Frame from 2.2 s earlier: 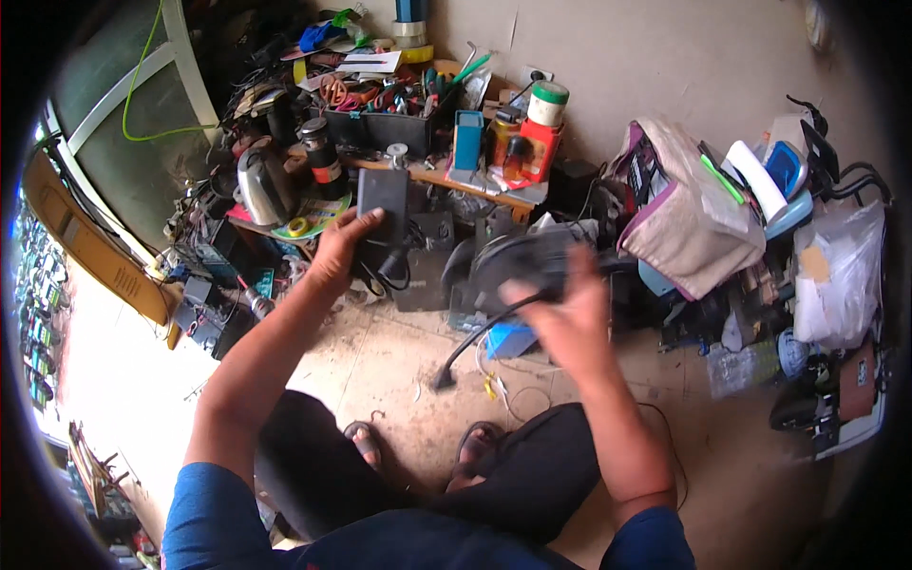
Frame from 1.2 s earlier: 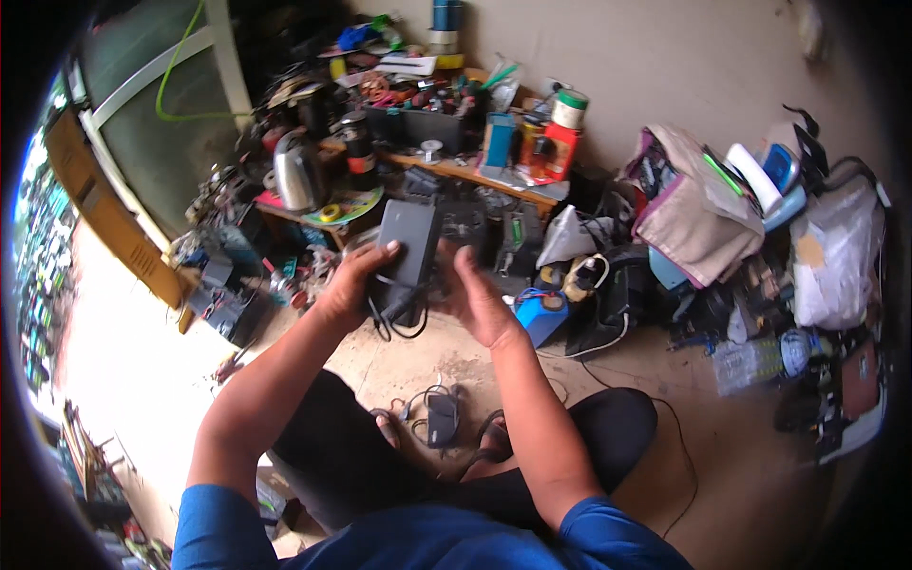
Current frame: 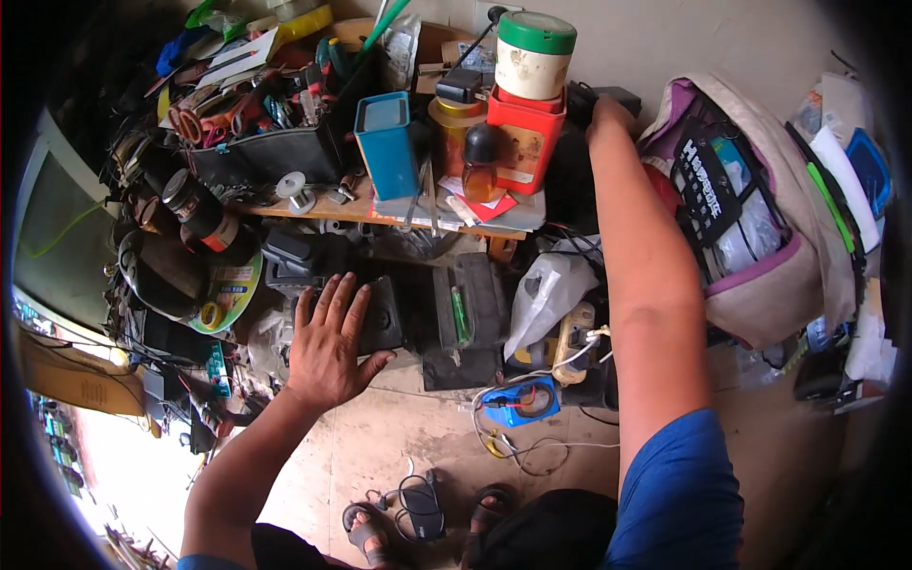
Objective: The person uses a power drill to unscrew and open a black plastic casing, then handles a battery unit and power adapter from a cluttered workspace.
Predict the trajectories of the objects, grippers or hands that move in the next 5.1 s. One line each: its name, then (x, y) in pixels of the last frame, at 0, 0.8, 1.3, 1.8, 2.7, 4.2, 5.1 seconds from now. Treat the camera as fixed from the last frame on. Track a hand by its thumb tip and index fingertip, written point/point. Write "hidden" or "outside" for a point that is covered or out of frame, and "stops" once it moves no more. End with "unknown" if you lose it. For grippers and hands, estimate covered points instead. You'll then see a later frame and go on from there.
black charger with yellow label: (423, 512) (423, 512) (428, 506) (422, 503) outside outside hidden
left hand: (396, 352)/(364, 284) (391, 360)/(365, 297) (442, 499)/(408, 479) (430, 484)/(423, 460) (227, 467)/(255, 445) outside unknown
right hand: (602, 92)/(610, 106) (666, 151)/(649, 124) outside/(375, 554) (418, 498)/(423, 445) (420, 544)/(403, 479) unknown

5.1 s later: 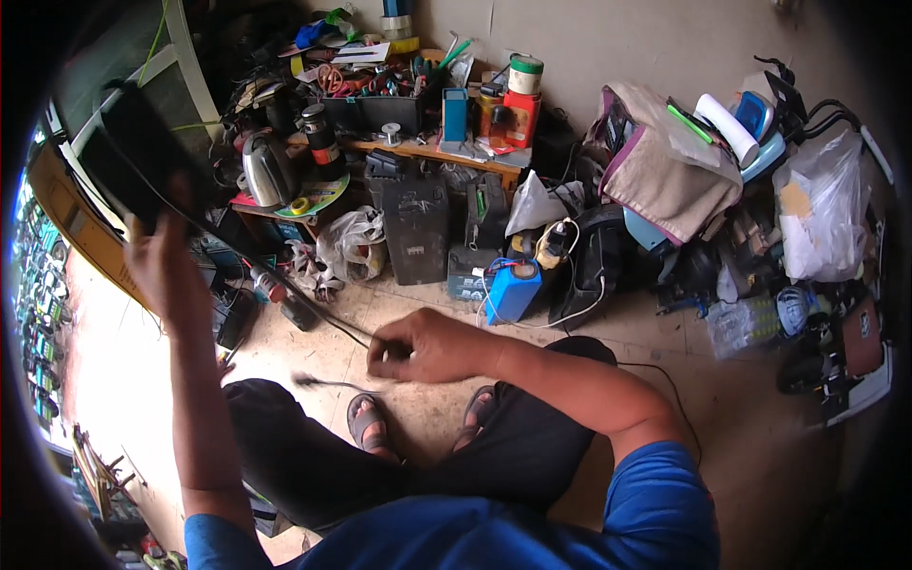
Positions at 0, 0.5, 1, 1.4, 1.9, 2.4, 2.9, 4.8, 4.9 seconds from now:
black charger with yellow label: (140, 160) (83, 203) (267, 221) (386, 246) (414, 280) (366, 221) (333, 176) (444, 181) (457, 175)
left hand: (168, 200)/(169, 185) (95, 218)/(100, 201) (261, 223)/(284, 233) (379, 252)/(390, 269) (378, 294)/(415, 289) (318, 232)/(379, 223) (304, 198)/(350, 177) (239, 202)/(230, 195) (240, 202)/(232, 197)
right hand: (372, 369)/(377, 365) (488, 219)/(467, 264) (484, 231)/(470, 223) (460, 240)/(456, 231) (452, 298)/(454, 292) (453, 243)/(427, 254) (371, 306)/(386, 284) (457, 172)/(473, 172) (454, 191)/(477, 170)

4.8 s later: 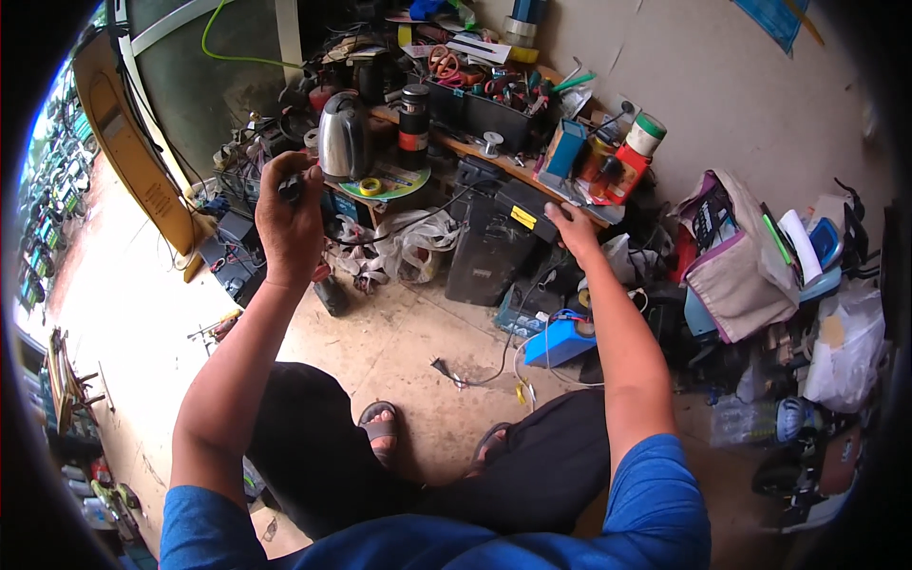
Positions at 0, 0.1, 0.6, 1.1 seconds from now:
left hand: (319, 172)/(309, 159) (319, 172)/(310, 162) (334, 173)/(324, 161) (359, 198)/(348, 189)
right hand: (549, 206)/(560, 209) (540, 225)/(564, 209) (530, 235)/(543, 192) (528, 223)/(553, 182)

